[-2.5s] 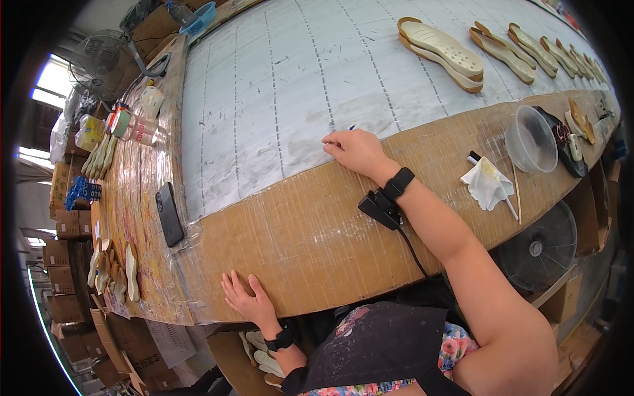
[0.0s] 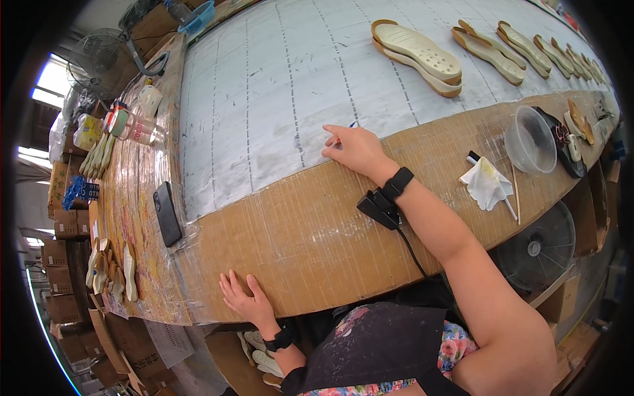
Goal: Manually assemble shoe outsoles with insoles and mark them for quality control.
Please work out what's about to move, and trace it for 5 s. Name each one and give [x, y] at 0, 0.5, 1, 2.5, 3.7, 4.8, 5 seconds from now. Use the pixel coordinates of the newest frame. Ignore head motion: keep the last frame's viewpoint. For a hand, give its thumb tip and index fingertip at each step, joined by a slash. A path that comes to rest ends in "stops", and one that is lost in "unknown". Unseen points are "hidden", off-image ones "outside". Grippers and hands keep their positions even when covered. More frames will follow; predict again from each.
thin pen with blue tip: [352, 127] [358, 123] [365, 121] [380, 112] [402, 105] [420, 99] [421, 100]
right hand: [328, 151]/[327, 131] [336, 146]/[334, 122] [345, 138]/[341, 119] [362, 135]/[362, 114] [378, 115]/[385, 119] [404, 112]/[401, 89] [410, 111]/[400, 95]

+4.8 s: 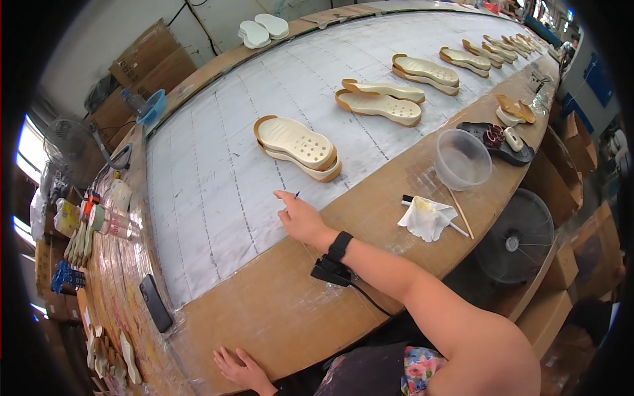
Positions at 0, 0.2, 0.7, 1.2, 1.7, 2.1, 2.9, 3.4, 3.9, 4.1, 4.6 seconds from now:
thin pen with blue tip: [295, 196] [294, 198] [296, 204] [305, 197] [315, 191] [320, 186] hidden hidden hidden hidden [342, 174]
right hand: [282, 212]/[278, 193] [286, 211]/[276, 200] [290, 212]/[283, 210] [293, 208]/[290, 202] [298, 201]/[303, 196] [302, 197]/[308, 194] [308, 198]/[315, 194] [314, 194]/[320, 191] [317, 195]/[322, 193] [320, 198]/[324, 194] [329, 164]/[333, 168]

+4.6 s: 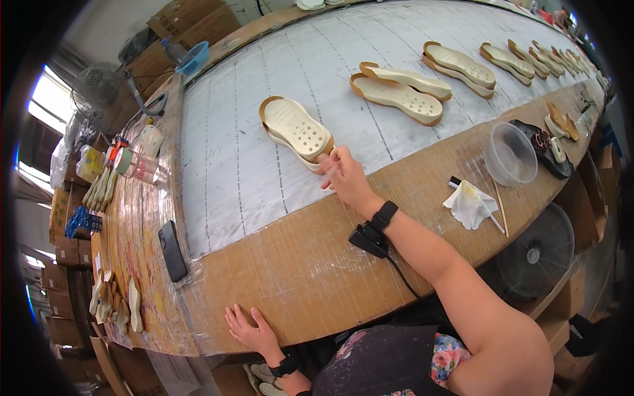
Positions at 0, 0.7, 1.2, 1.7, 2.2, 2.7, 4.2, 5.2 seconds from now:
thin pen with blue tip: [335, 168] [375, 161] hidden hidden hidden [432, 318] hidden [413, 359]
pair of cream and tan soles: [296, 131] [296, 131] [301, 129] [287, 138] [274, 221] [276, 301] [304, 291] hidden
pair of cream and tan soles: [400, 93] [400, 93] [400, 93] [400, 93] [400, 93] [400, 93] [378, 102] [278, 340]
left hand: [253, 309]/[236, 306] [260, 309]/[241, 306] [270, 311]/[250, 308] [278, 311]/[255, 307] [270, 276]/[272, 239] [266, 308]/[288, 268] [277, 315]/[272, 310] [247, 335]/[263, 284]
right hand: [322, 158]/[328, 161] [360, 133]/[345, 137] [323, 125]/[324, 127] [299, 144]/[301, 144] [340, 219]/[317, 194] [380, 336]/[357, 265] [411, 103]/[409, 97] [369, 381]/[352, 296]

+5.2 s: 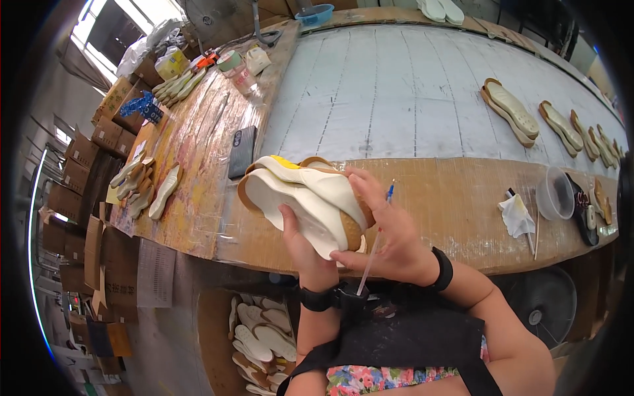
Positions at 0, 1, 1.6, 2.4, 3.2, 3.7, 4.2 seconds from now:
thin pen with blue tip: [374, 243] [418, 244] hidden hidden hidden [384, 279] [447, 278]
pair of cream and tan soles: hidden hidden [344, 232] [349, 246] [349, 246] hidden hidden
pair of cream and tan soles: [305, 203] [351, 225] [327, 214] [333, 232] [333, 232] [333, 232] hidden
pair of cream and tan soles: [510, 112] [510, 112] [508, 105] [490, 109] [259, 197] [288, 235] [336, 242]
left hand: [283, 204]/[309, 182] [337, 243]/[354, 221] [312, 215]/[311, 201] [280, 224]/[270, 207] [237, 249]/[252, 190] [265, 232]/[281, 193] [328, 242]/[319, 204]
right hand: [342, 254]/[358, 171] [377, 230]/[370, 182] [514, 120]/[517, 119] [513, 124]/[513, 131] [384, 184]/[374, 140] [336, 299]/[348, 195] [394, 268]/[376, 205]

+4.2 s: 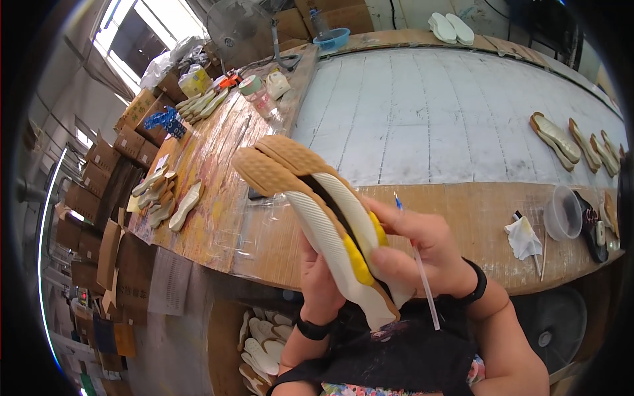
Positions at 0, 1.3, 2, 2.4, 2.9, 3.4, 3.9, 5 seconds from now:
thin pen with blue tip: [419, 262] [350, 259] [379, 275] [388, 278] [390, 288] [422, 258] [464, 233] [410, 220]
pair of cream and tan soles: hidden [328, 250] [351, 241] [353, 238] [350, 252] [396, 226] [435, 167] hidden
pair of cream and tan soles: hidden [296, 260] [316, 267] [320, 267] [311, 279] [351, 256] [343, 245] hidden
pair of cream and tan soles: [327, 228] [255, 257] [263, 272] [267, 280] [262, 288] [293, 266] [290, 257] [254, 352]
single cream and tan sole: hidden hidden hidden hidden hidden hidden [377, 197] [398, 186]
left hand: [326, 241]/[321, 212] [260, 264]/[277, 254] [280, 276]/[299, 265] [278, 285]/[301, 272] [276, 293]/[304, 280] [307, 258]/[339, 243] [312, 249]/[339, 230] [244, 365]/[256, 365]
right hand: [374, 254]/[359, 203] [329, 255]/[339, 238] [350, 269]/[345, 243] [358, 275]/[351, 245] [362, 288]/[356, 244] [391, 260]/[390, 222] [429, 223]/[436, 170] [402, 224]/[404, 183]

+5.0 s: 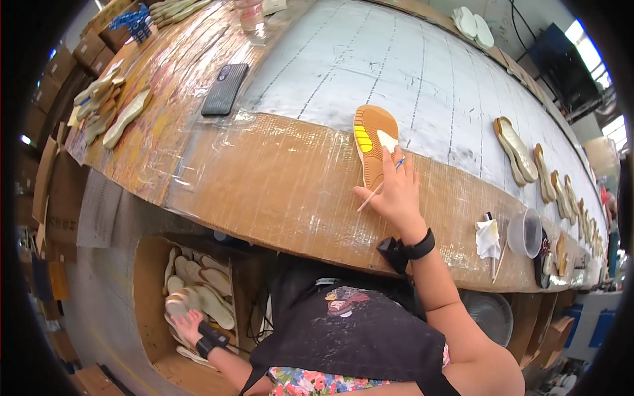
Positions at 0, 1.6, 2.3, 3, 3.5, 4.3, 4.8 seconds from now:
thin pen with blue tip: [381, 185] [435, 264] [447, 267] [456, 273] [443, 254] hidden hidden
single cream and tan sole: [376, 147] [358, 243] [375, 242] [382, 230] [386, 235] [444, 218] hidden
left hand: [169, 315]/[181, 314] [379, 254]/[293, 177] [395, 259]/[322, 177] [387, 215]/[363, 193] [393, 225]/[367, 202] [387, 189]/[395, 170] [411, 197]/[407, 192]
right hand: [370, 186]/[388, 146] [398, 247]/[391, 240] [414, 253]/[404, 241] [435, 235]/[439, 221] [414, 228]/[426, 225] [472, 252]/[460, 242] [597, 318]/[597, 308]

